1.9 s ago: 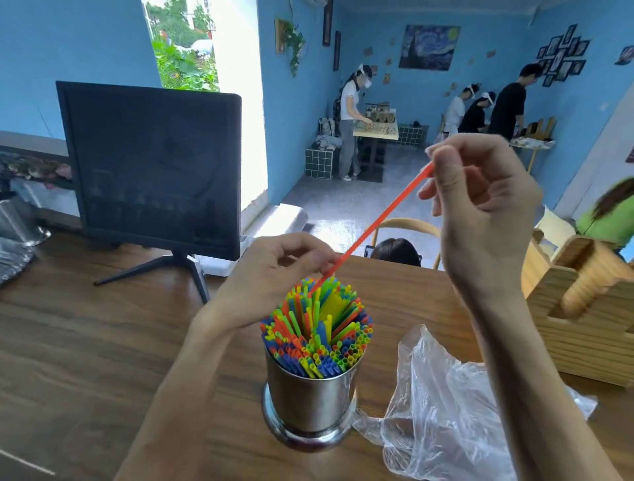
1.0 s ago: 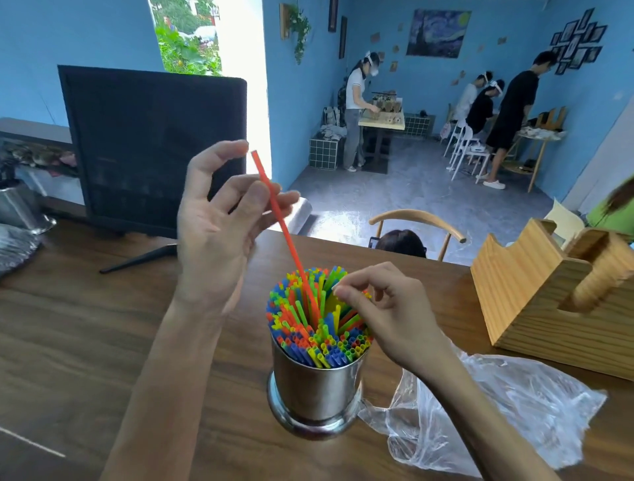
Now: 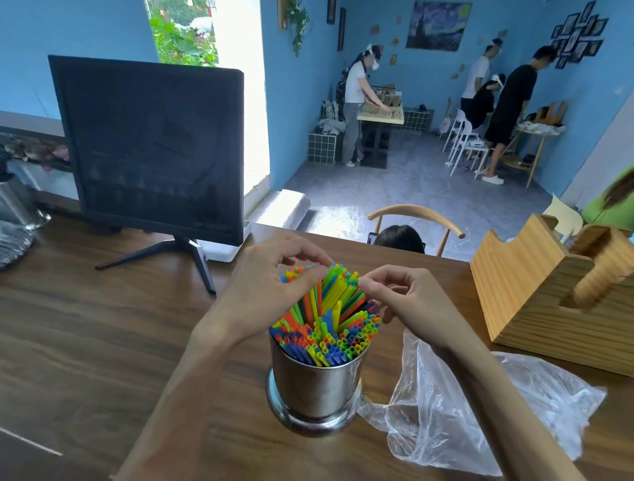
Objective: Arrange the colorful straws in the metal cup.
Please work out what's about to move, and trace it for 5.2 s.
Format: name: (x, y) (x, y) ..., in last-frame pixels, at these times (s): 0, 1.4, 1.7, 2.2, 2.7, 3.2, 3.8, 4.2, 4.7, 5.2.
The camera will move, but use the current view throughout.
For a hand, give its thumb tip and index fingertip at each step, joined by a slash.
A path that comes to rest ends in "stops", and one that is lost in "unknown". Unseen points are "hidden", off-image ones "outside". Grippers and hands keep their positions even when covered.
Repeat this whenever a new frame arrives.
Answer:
orange straw: hidden (284, 225) (303, 257) hidden hidden hidden hidden hidden hidden hidden
green straw: hidden hidden hidden hidden (340, 221) (314, 235) hidden hidden hidden hidden
left hand: (323, 268)/(329, 265) (246, 190)/(260, 194) (308, 227)/(300, 189) (345, 280)/(347, 264) (315, 239)/(321, 235) (318, 206)/(300, 150) (311, 248)/(323, 243) (319, 266)/(326, 265) (334, 280)/(333, 281) (263, 184)/(265, 181)
right hand: (359, 280)/(358, 291) (361, 284)/(357, 285) (364, 297)/(359, 292) (355, 273)/(357, 274) (416, 182)/(417, 177) (329, 309)/(326, 300) (342, 256)/(333, 254) (340, 260)/(330, 251) (341, 263)/(329, 262) (376, 238)/(356, 236)

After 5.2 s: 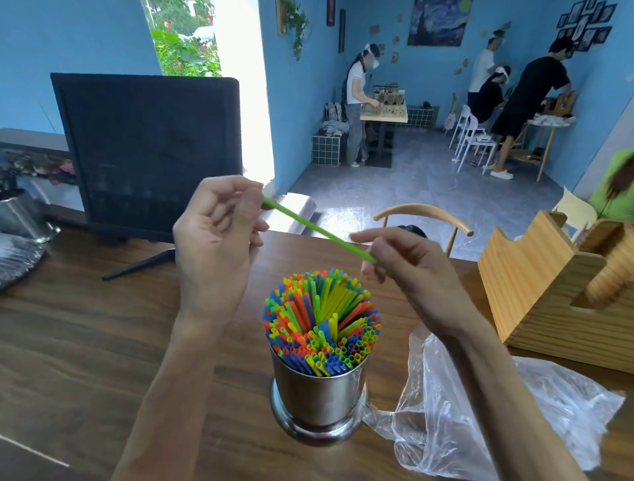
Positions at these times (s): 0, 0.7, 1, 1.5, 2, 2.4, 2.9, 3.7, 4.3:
green straw: (319, 230) (366, 273) (346, 295) hidden hidden hidden hidden hidden hidden
bunch of yellow, green and blue straws: hidden hidden hidden hidden (323, 229) (360, 221) (379, 230) hidden hidden
left hand: (255, 193)/(256, 190) (340, 279)/(335, 279) (334, 282)/(330, 279) (335, 296)/(336, 286) (298, 172)/(299, 158) (273, 212)/(271, 199) (312, 277)/(314, 274) (325, 280)/(328, 269) (328, 277)/(333, 273)
right hand: (373, 244)/(352, 242) (366, 242)/(387, 200) (349, 264)/(349, 243) (339, 283)/(335, 283) (330, 270)/(320, 255) (404, 231)/(393, 220) (392, 197)/(392, 185) (338, 283)/(333, 282) (342, 285)/(336, 282)

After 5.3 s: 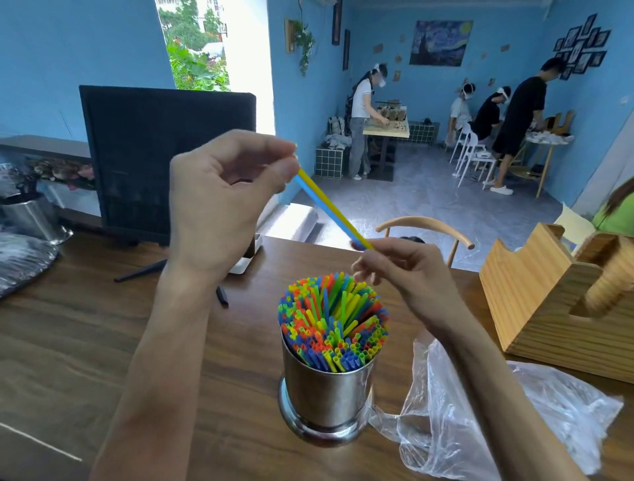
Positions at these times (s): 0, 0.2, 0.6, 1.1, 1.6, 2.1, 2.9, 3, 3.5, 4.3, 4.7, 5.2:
yellow and blue straw pair: (335, 215) (374, 227) (390, 244) hidden hidden hidden hidden hidden hidden hidden hidden hidden
orange straw: hidden hidden hidden hidden hidden hidden hidden hidden hidden (317, 203) (317, 206) (324, 226)
blue straw: hidden hidden hidden hidden hidden hidden hidden hidden hidden (311, 205) (312, 207) (319, 225)
blue straw: hidden hidden hidden hidden hidden hidden hidden hidden hidden (306, 204) (306, 206) (314, 225)
left hand: (293, 163)/(291, 148) (301, 232)/(304, 217) (310, 268)/(313, 264) (302, 288)/(297, 293) (302, 284)/(300, 271) (299, 271)/(320, 279) (303, 266)/(313, 265) (309, 266)/(311, 266) (311, 267)/(318, 263) (306, 130)/(305, 109) (315, 136)/(318, 110) (333, 186)/(330, 144)
right hand: (365, 256)/(354, 247) (426, 224)/(413, 226) (402, 210)/(434, 168) (347, 272)/(335, 271) (358, 295)/(346, 257) (355, 284)/(334, 281) (362, 284)/(339, 276) (360, 285)/(339, 277) (358, 285)/(338, 279) (312, 219)/(306, 211) (307, 218)/(305, 205) (312, 233)/(310, 220)

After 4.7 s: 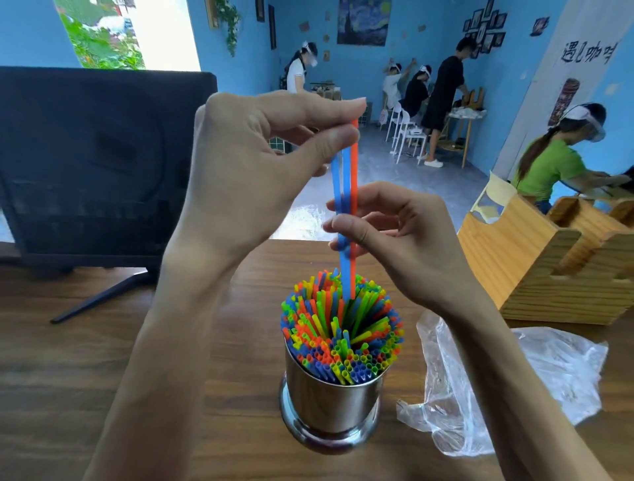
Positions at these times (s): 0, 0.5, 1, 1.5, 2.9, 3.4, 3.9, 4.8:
orange straw: (354, 206) (357, 227) (361, 231) (400, 214) (356, 276) hidden hidden hidden
blue straw: (347, 208) (350, 228) (354, 231) (343, 227) (349, 273) (318, 215) (410, 238) hidden
blue straw: (339, 208) (344, 228) (348, 231) (333, 227) (342, 273) hidden hidden (307, 192)
left hand: (352, 121)/(358, 87) (366, 180)/(362, 130) (368, 181)/(359, 136) (338, 152)/(336, 124) (352, 284)/(355, 256) (230, 159)/(218, 153) (325, 256)/(332, 253) (254, 148)/(272, 152)
right hand: (332, 221)/(331, 206) (339, 237)/(332, 222) (351, 246)/(337, 223) (390, 204)/(369, 184) (340, 304)/(340, 295) (341, 280)/(336, 247) (395, 233)/(466, 148) (364, 247)/(345, 229)

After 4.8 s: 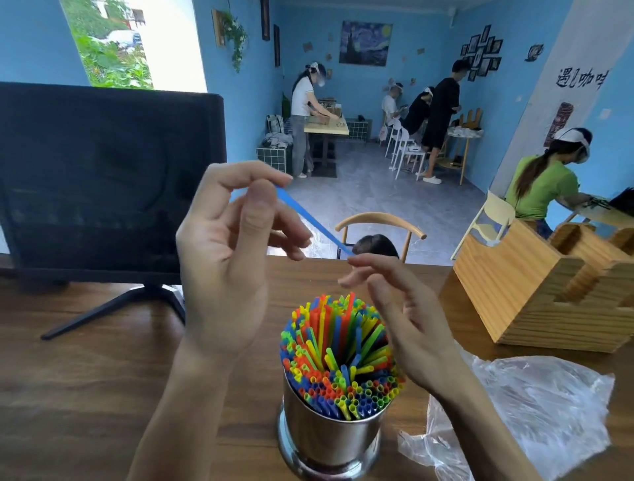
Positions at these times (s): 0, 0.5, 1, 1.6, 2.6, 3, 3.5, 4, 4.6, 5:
blue straw: (313, 221) (416, 238) hidden hidden hidden hidden hidden hidden hidden hidden
bunch of green and blue straws: hidden hidden hidden hidden (366, 271) (327, 243) (369, 256) (375, 280) hidden hidden
left hand: (262, 181)/(280, 184) (344, 320)/(362, 307) (351, 307)/(357, 302) (351, 310)/(359, 310) (386, 280)/(385, 276) (334, 229)/(333, 219) (339, 277)/(332, 271) (371, 295)/(361, 285) (359, 293)/(359, 274) (362, 313)/(369, 296)
right hand: (369, 276)/(349, 256) (443, 220)/(432, 209) (368, 316)/(363, 299) (372, 299)/(368, 316) (373, 224)/(377, 241) (357, 296)/(345, 300) (430, 240)/(415, 230) (374, 237)/(370, 219) (338, 308)/(335, 286) (338, 326)/(346, 261)

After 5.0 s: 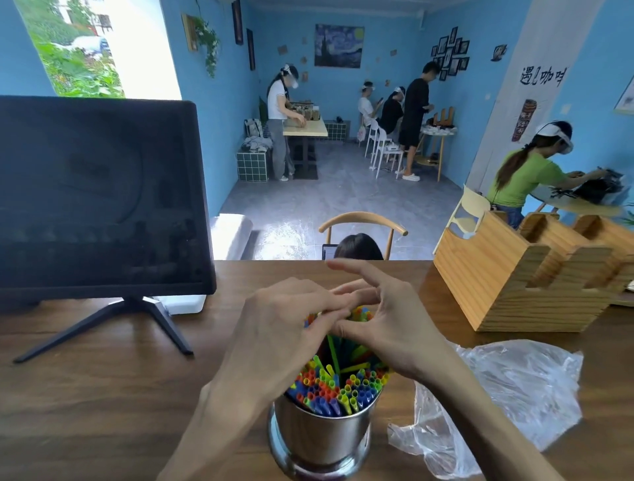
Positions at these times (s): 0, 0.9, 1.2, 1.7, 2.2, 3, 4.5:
left hand: (344, 311)/(350, 293) (331, 305)/(343, 293) (302, 295)/(312, 282) (302, 297)/(312, 292) (294, 264)/(303, 280) (308, 320)/(294, 308) (326, 249)/(322, 240)
right hand: (322, 325)/(326, 261) (356, 299)/(353, 315) (353, 302)/(349, 314) (342, 300)/(334, 302) (346, 287)/(335, 284) (320, 289)/(311, 282) (324, 284)/(301, 283)

